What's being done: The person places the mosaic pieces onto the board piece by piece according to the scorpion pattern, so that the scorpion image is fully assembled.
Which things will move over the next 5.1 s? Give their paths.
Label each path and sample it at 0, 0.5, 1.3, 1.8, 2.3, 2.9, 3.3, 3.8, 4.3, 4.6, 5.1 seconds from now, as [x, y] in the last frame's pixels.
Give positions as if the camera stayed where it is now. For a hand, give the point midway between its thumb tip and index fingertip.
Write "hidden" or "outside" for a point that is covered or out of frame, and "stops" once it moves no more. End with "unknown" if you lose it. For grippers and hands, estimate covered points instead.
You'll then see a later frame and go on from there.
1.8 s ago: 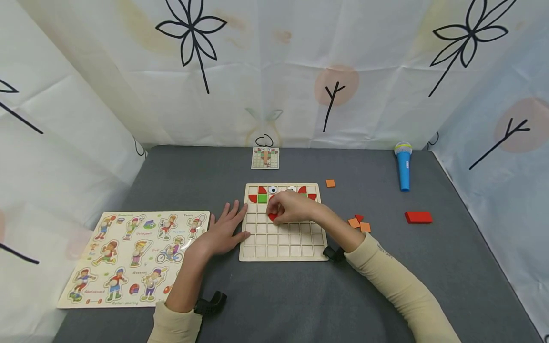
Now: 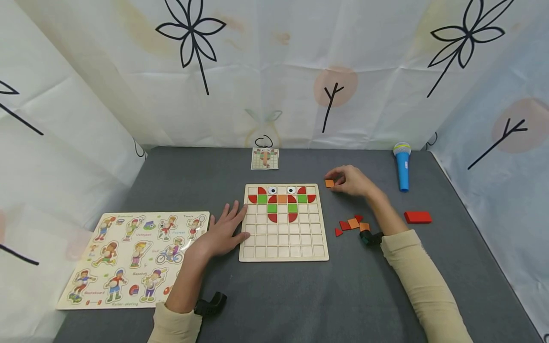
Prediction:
orange square mosaic piece: [329, 183] [328, 183] [294, 204] [284, 208] stops
right hand: [328, 184] [328, 184] [293, 206] [282, 210] [280, 211] [284, 210] [302, 211] [328, 226] [349, 229] [353, 226] [354, 224]

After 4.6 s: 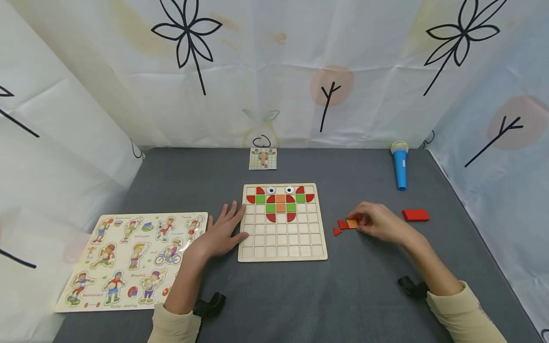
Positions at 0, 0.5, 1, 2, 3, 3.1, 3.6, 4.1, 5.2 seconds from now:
orange square mosaic piece: [352, 223] [350, 221] [327, 214] [283, 217] stops
orange square mosaic piece: [364, 226] [364, 226] [364, 226] [364, 226] [364, 226] [364, 226] hidden hidden [352, 225]
right hand: [351, 225] [352, 223] [328, 217] [283, 219] [286, 221] [289, 222] [317, 229] [352, 232] [354, 227]

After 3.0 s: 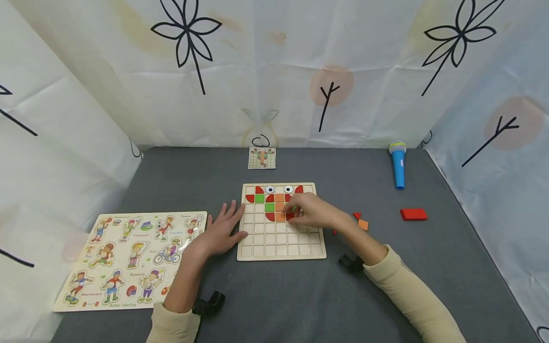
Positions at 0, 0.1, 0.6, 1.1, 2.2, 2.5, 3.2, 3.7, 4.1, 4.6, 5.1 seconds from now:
orange square mosaic piece: [363, 225] [363, 225] hidden hidden [351, 225] [329, 222] [290, 226] [280, 228] stops
right hand: [285, 220] [288, 221] [316, 228] [351, 231] [352, 226] [330, 225] [287, 228] [277, 230] [278, 231] [286, 230] [314, 228]

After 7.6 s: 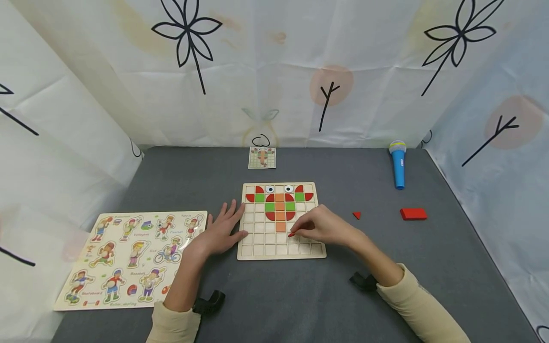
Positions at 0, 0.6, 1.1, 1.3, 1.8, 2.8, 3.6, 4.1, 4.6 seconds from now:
red quarter-circle mosaic piece: [292, 234] [280, 238] stops
red triangle mosaic piece: [335, 229] [335, 229] [335, 229] [335, 229] [335, 229] hidden [333, 228] [311, 232] [293, 237]
right hand: [292, 237] [281, 241] [279, 245] [278, 243] [279, 240] [318, 226] [332, 232] [310, 237] [292, 241]

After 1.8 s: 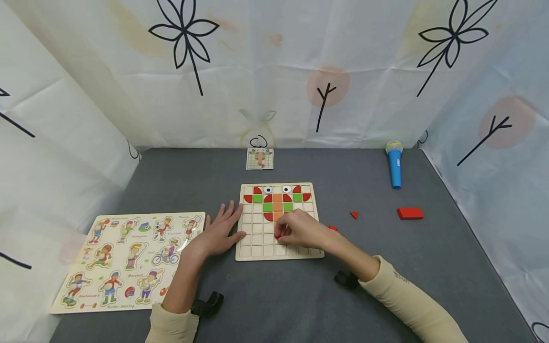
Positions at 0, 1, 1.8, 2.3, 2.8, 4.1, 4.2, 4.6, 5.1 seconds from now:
red triangle mosaic piece: [333, 228] hidden [331, 227] [309, 232] [290, 237] stops
right hand: [277, 241] [316, 226] [330, 232] [308, 237] [290, 241] [305, 239] [311, 237] [342, 223] [353, 217]

